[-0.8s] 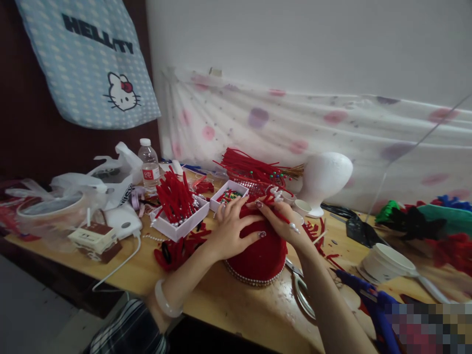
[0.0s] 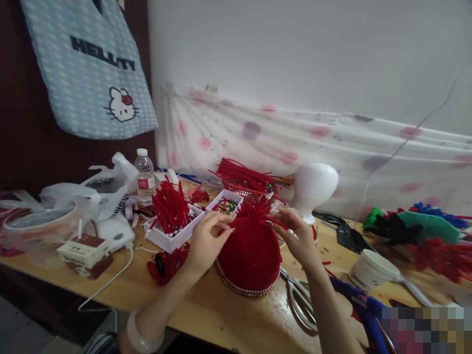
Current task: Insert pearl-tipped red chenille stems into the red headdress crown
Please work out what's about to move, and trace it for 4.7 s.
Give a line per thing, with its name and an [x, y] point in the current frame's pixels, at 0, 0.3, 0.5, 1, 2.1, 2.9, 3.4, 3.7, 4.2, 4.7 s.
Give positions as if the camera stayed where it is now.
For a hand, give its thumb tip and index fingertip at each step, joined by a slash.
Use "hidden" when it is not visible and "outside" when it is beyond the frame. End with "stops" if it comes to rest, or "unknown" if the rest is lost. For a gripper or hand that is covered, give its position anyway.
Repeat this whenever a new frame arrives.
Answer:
pearl-tipped red chenille stem pair: hidden hidden hidden hidden hidden hidden hidden [182, 195] [190, 183] [259, 281]
left hand: [230, 228]/[235, 221] [241, 229]/[245, 225] [247, 234]/[262, 236] [255, 238]/[261, 234] [273, 281]/[264, 253] [220, 255]/[221, 248] [184, 198]/[185, 196] [184, 194]/[187, 187] [184, 182]/[182, 171] unknown
right hand: [269, 221]/[271, 212] [268, 210]/[266, 212] [263, 213]/[260, 212] [264, 216]/[261, 217] [283, 278]/[280, 301] [296, 279]/[288, 304] [299, 285]/[289, 271] [292, 288]/[288, 312] [279, 287]/[279, 264] [264, 298]/[252, 300]

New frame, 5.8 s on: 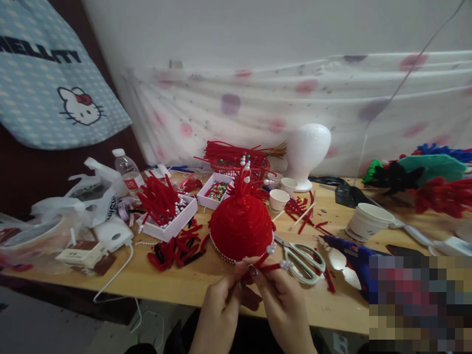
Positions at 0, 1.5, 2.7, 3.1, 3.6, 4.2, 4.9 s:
pearl-tipped red chenille stem pair: [260, 265] [256, 285] [258, 284] [258, 262] [225, 263] [235, 258] [226, 260]
blue hot glue gun: [358, 257] [358, 257] [358, 257] [358, 257] [358, 257] [389, 267] [314, 293]
left hand: [246, 280]/[252, 263] [251, 276]/[258, 274] [253, 277]/[261, 277] [257, 267]/[262, 256] [234, 261]/[232, 256] [232, 259]/[225, 251] [219, 256]/[218, 253]
right hand: [253, 270]/[246, 271] [252, 276]/[237, 269] [256, 271]/[241, 266] [253, 269]/[245, 273] [330, 301]/[343, 329] [356, 265]/[365, 273] [306, 297]/[297, 310]

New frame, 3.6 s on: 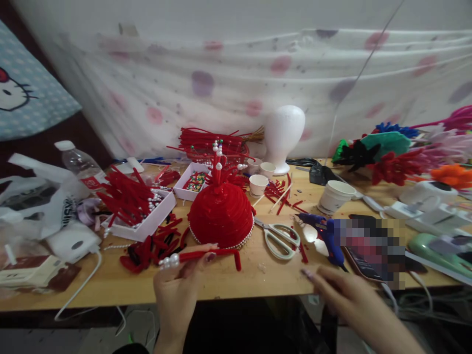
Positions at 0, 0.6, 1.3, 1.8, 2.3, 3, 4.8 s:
pearl-tipped red chenille stem pair: [203, 255] [211, 248] [205, 250] [206, 249] [209, 250] hidden hidden
blue hot glue gun: [326, 231] [352, 235] [276, 269] [279, 277] [281, 275] [281, 276] [276, 274]
left hand: [212, 251]/[210, 246] [207, 251]/[202, 243] [199, 247]/[195, 245] [202, 249]/[196, 246] [203, 247]/[201, 247] unknown
right hand: [303, 272]/[314, 293] [325, 236]/[332, 242] [279, 276]/[273, 287] [283, 291]/[277, 299] [284, 290]/[277, 301] [278, 286]/[279, 299] [277, 282]/[262, 285]

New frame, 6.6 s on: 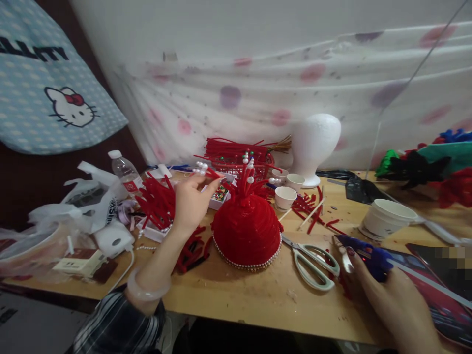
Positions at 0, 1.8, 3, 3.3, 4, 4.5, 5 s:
pearl-tipped red chenille stem pair: [216, 177] [236, 171] stops
long wooden stick: [312, 213] [312, 213] [312, 213] [312, 213] [327, 203] hidden hidden
left hand: [221, 179]/[221, 181] [241, 184]/[239, 185] stops

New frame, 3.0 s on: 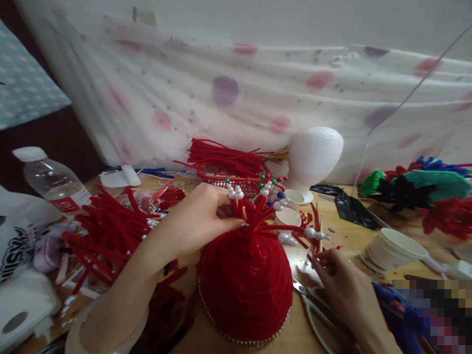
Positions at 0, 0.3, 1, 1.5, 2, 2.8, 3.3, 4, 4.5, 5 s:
long wooden stick: [308, 256] [308, 256] [345, 241] hidden hidden hidden hidden [312, 271] stops
right hand: [311, 257]/[316, 264] [321, 258]/[322, 263] [348, 265]/[344, 256] unknown

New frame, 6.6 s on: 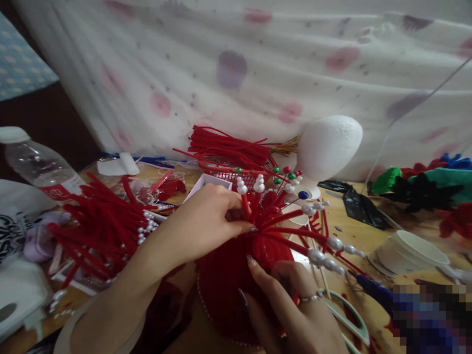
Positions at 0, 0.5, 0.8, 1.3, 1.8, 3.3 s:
pearl-tipped red chenille stem pair: [249, 202] [250, 205] [252, 201] [250, 197] [245, 200] [261, 210]

